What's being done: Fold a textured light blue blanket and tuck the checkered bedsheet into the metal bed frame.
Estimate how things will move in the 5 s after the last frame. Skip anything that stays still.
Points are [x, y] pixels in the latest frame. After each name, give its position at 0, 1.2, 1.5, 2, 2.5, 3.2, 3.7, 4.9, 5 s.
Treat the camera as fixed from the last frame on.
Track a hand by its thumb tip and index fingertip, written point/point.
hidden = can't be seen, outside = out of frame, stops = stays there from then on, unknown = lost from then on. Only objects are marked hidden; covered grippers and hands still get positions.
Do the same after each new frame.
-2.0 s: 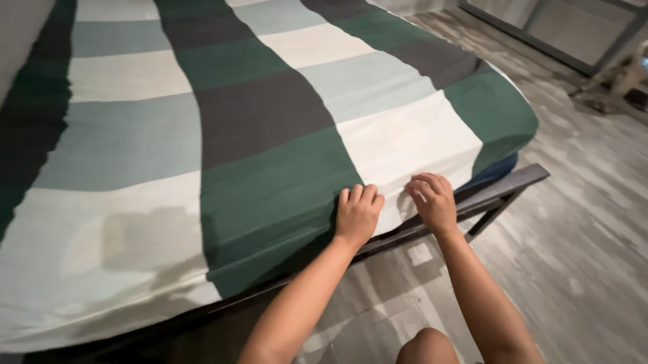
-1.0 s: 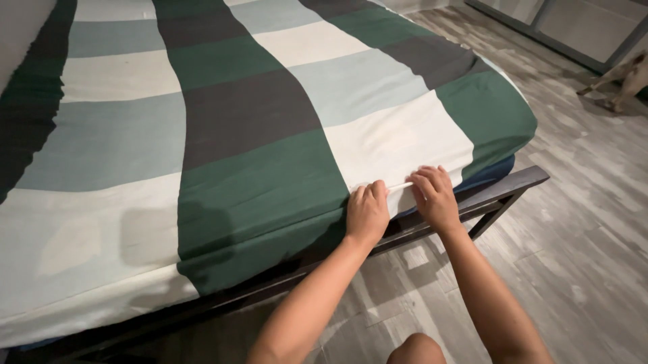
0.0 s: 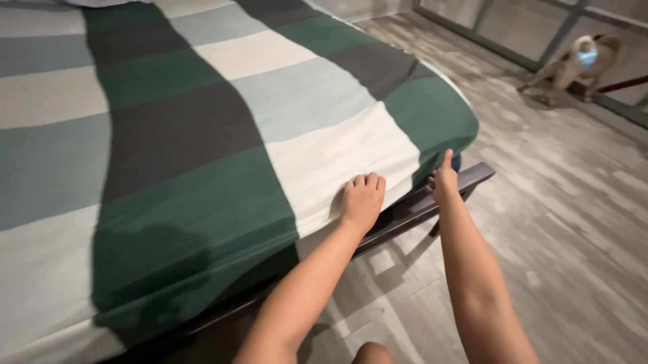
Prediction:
green, grey and white checkered bedsheet: [187, 131] [201, 109] [186, 106] [196, 99] [178, 101] [200, 94] [196, 101] [191, 164] [197, 156]
left hand: [376, 193]/[376, 183] [194, 270]/[206, 278] [169, 265]/[190, 268] [160, 270]/[195, 257] [112, 227]/[137, 215] [36, 284]/[76, 266] [19, 286]/[48, 267] [332, 249]/[339, 248] [339, 260]/[354, 271]
right hand: [450, 149]/[438, 166] [301, 231]/[290, 239] [238, 238]/[234, 239] [253, 248]/[261, 261] [210, 205]/[193, 208] [128, 225]/[120, 236] [146, 242]/[143, 244] [380, 212]/[367, 219] [382, 231]/[372, 244]

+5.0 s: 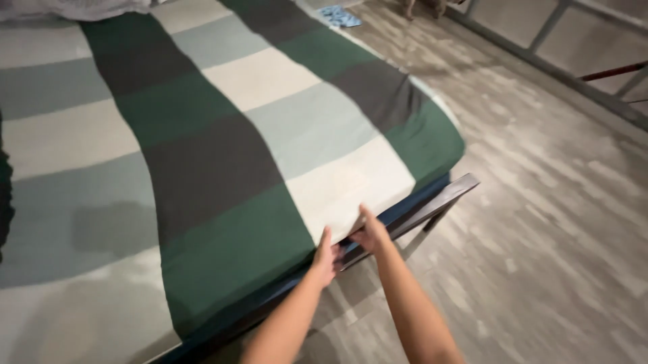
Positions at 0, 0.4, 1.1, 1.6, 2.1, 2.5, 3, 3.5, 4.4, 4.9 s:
green, grey and white checkered bedsheet: [197, 147] [136, 189] stops
left hand: [327, 229]/[340, 238] [353, 349]/[350, 338] [333, 345]/[333, 329] [429, 257]/[430, 252] [487, 228]/[497, 226] [534, 161]/[530, 159] [554, 99]/[542, 95] [549, 53]/[539, 55] outside outside
right hand: [362, 204]/[354, 216] [402, 310]/[397, 304] [416, 343]/[412, 334] [450, 268]/[443, 261] [531, 228]/[519, 222] [589, 170]/[579, 167] [628, 93]/[616, 94] [563, 47]/[554, 52] outside outside

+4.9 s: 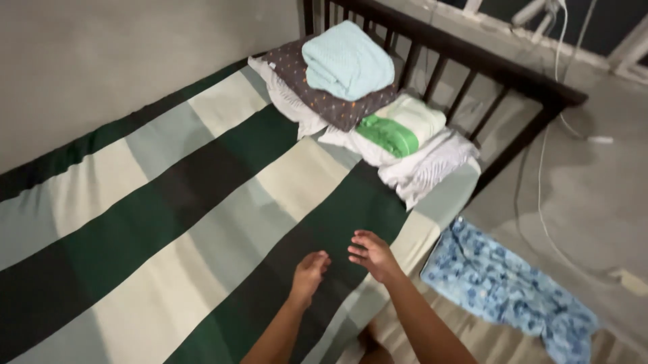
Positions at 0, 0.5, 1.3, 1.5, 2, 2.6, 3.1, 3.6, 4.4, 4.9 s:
textured light blue blanket: [347, 62] [347, 62] [320, 73] [317, 75] [288, 141] [255, 238] [278, 254] [271, 255] [247, 300] [261, 288]
left hand: [323, 254]/[327, 256] [339, 171]/[327, 170] [320, 82]/[313, 92] [319, 87]/[314, 92] [301, 154]/[288, 132] [263, 280]/[270, 256] [300, 266]/[275, 258] [254, 281]/[251, 280] [265, 318]/[276, 326] [266, 310]/[276, 320]
right hand: [359, 237]/[357, 233] [360, 167]/[356, 163] [348, 122]/[349, 108] [351, 118]/[353, 104] [324, 125]/[308, 138] [296, 217]/[293, 219] [308, 239]/[312, 233] [252, 278]/[246, 269] [298, 266]/[290, 258] [357, 232]/[364, 227]

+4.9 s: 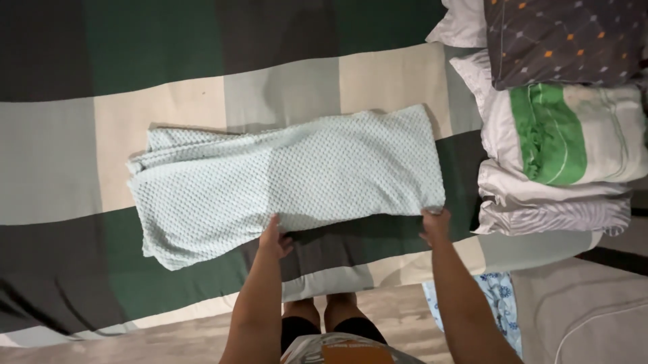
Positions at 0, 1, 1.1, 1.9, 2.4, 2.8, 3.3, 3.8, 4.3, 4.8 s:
textured light blue blanket: [289, 180] [277, 179] [275, 179] [274, 182] [283, 177] [288, 177] [280, 168] outside outside [272, 80]
left hand: [275, 214]/[281, 226] [213, 177]/[199, 141] [207, 178]/[201, 161] [222, 189]/[227, 186] [221, 220]/[229, 196] [197, 194]/[197, 193] [176, 171]/[167, 165] outside [70, 41]/[60, 13] [178, 184]/[173, 175]
right hand: [423, 209]/[437, 207] [289, 155]/[285, 122] [289, 155]/[285, 126] [304, 206]/[297, 195] [370, 192]/[365, 176] [389, 185]/[383, 174] [397, 152]/[392, 136] outside [434, 8]/outside [400, 153]/[392, 145]

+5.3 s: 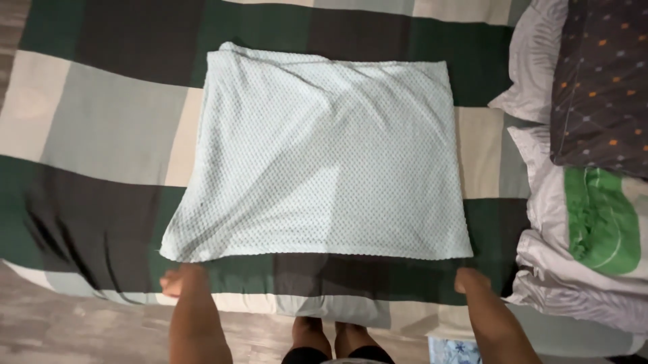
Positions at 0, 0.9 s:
left hand: [199, 276]/[189, 275] [207, 141]/[202, 133]
right hand: [465, 286]/[463, 285] [261, 126]/[258, 120]

